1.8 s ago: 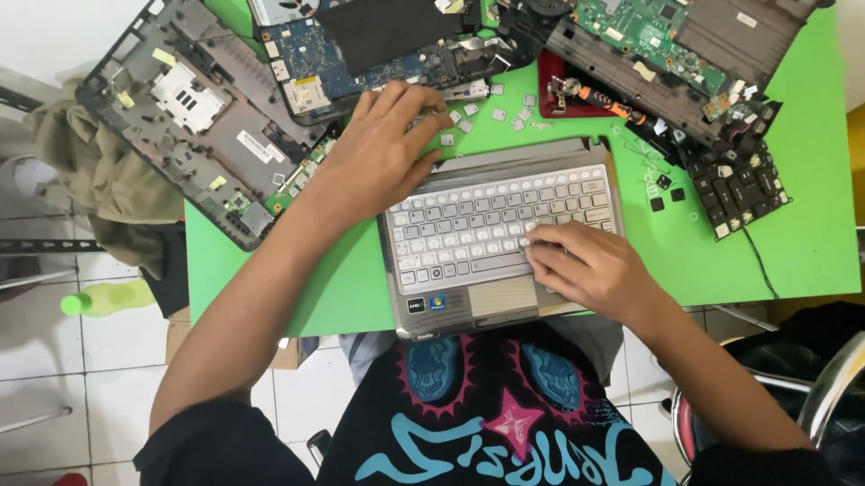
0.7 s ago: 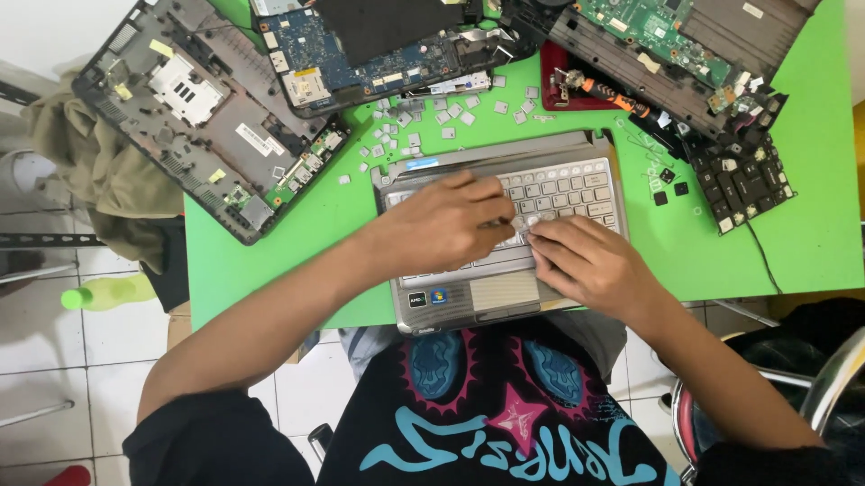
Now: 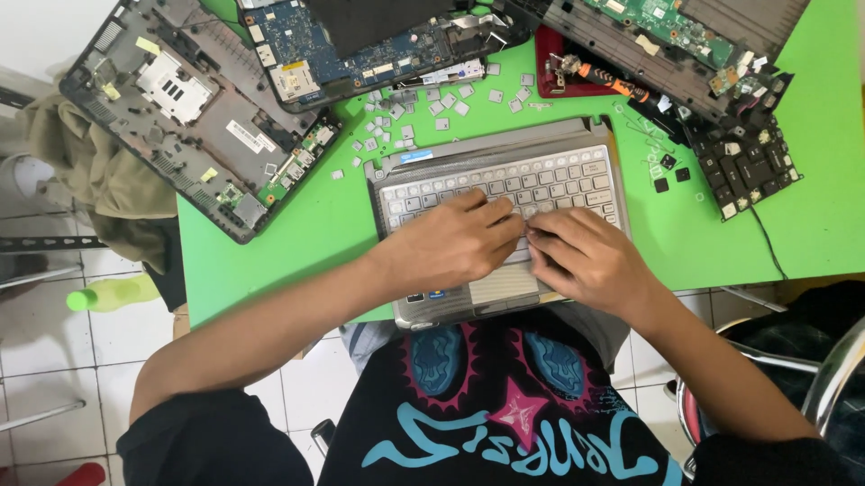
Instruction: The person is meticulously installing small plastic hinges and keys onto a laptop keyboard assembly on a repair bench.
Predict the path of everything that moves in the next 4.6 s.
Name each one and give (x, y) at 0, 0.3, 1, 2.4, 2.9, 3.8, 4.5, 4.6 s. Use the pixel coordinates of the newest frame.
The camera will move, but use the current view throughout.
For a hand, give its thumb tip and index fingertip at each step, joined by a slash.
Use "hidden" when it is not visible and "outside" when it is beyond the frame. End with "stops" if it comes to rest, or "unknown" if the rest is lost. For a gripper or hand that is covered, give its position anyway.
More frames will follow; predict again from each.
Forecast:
left hand: (513, 241)/(506, 236) (515, 245)/(508, 240) (428, 124)/(423, 123) (435, 123)/(441, 113) (429, 107)/(444, 100) (410, 96)/(418, 94) (429, 119)/(431, 110) (430, 120)/(435, 108)
right hand: (528, 245)/(535, 245) (524, 241)/(533, 239) (528, 207)/(524, 205) (574, 115)/(559, 122) (574, 118)/(560, 125) (479, 96)/(472, 94) (480, 114)/(484, 106) (485, 111)/(469, 90)

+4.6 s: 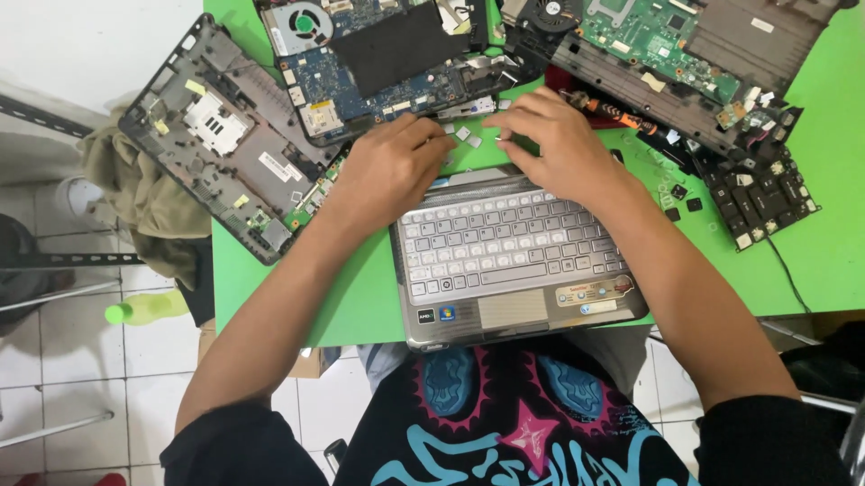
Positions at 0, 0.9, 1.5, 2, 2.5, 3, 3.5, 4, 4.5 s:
small silver keycap: hidden hidden hidden (524, 136) (522, 140) (420, 256) stops
left hand: (446, 154)/(451, 143) (436, 138)/(436, 129) (413, 120)/(420, 119) (457, 156)/(445, 147) (445, 143)/(450, 130) (416, 193)/(415, 194) (407, 209)/(409, 207) stops
right hand: (498, 144)/(482, 125) (558, 122)/(541, 116) (516, 163)/(505, 161) (510, 161)/(504, 162) (529, 145)/(521, 135) (431, 260)/(415, 247) (427, 263)/(421, 259) (428, 278)/(434, 269) (431, 278)/(437, 269)

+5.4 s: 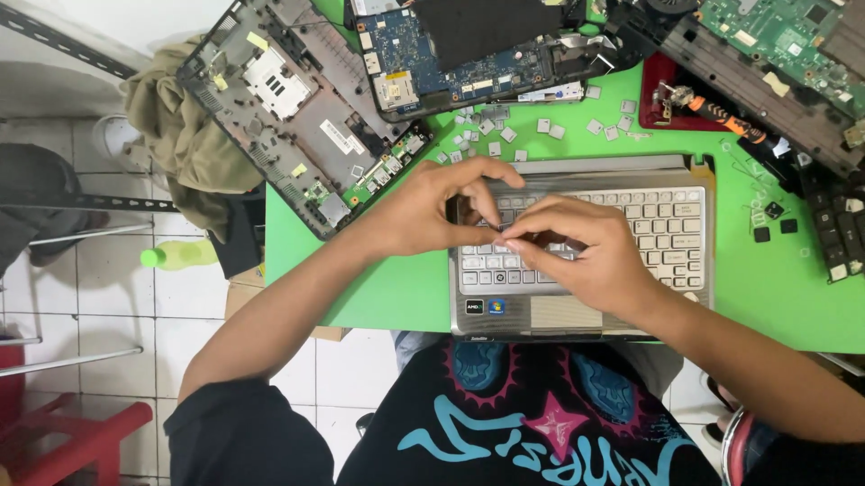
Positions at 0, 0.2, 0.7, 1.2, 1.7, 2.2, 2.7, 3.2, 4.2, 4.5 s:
left hand: (502, 241)/(527, 182) (503, 242)/(519, 188) (488, 220)/(502, 180) (478, 204)/(491, 180) (500, 248)/(498, 222) (499, 244)/(500, 217) (494, 240)/(503, 214) (505, 240)/(502, 215) (522, 147)/(522, 148) (529, 158)/(533, 155)
right hand: (510, 245)/(506, 234) (512, 246)/(504, 231) (514, 257)/(509, 258) (505, 272)/(510, 263) (509, 265)/(516, 265) (520, 268)/(519, 263) (505, 271)/(517, 268) (529, 254)/(524, 254) (623, 158)/(614, 157) (646, 129)/(635, 130)

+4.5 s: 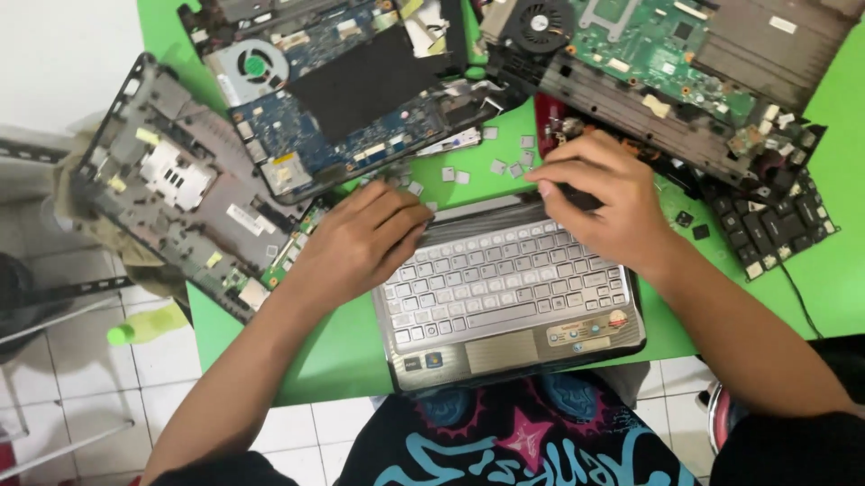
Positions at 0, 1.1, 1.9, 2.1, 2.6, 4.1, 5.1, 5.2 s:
left hand: (428, 225)/(433, 220) (429, 230)/(436, 222) (403, 209)/(413, 204) (391, 212)/(399, 205) (388, 205)/(400, 202) (424, 211)/(425, 198) (498, 274)/(499, 275) (513, 302)/(516, 298)
right hand: (539, 176)/(530, 177) (551, 172)/(531, 175) (540, 189)/(526, 183) (512, 223)/(509, 174) (499, 242)/(518, 204) (505, 227)/(513, 199) (508, 211)/(511, 192) (507, 210)/(509, 191)

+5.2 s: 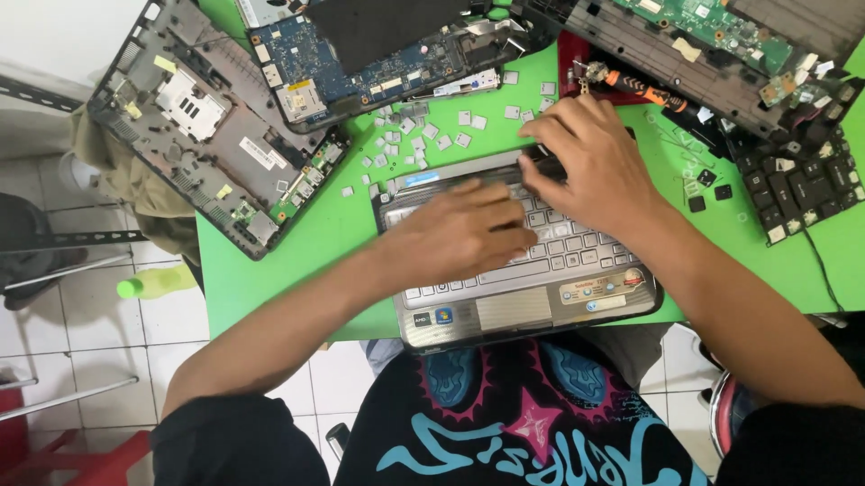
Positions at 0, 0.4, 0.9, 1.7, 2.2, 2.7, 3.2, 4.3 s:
small silver keycap: hidden (544, 249) (540, 246) (534, 187) (524, 172) (518, 159) stops
left hand: (523, 247)/(527, 242) (542, 259)/(541, 248) (537, 256)/(531, 240) (533, 186)/(539, 183) (523, 169)/(532, 168) (515, 151)/(527, 158) (516, 144)/(527, 155) (518, 154)/(529, 159)
right hand: (523, 155)/(527, 136) (522, 157)/(524, 134) (520, 150)/(523, 133) (535, 141)/(528, 136) (537, 140)/(530, 141) (565, 124)/(545, 125) (694, 55)/(638, 65) (614, 88)/(615, 95)

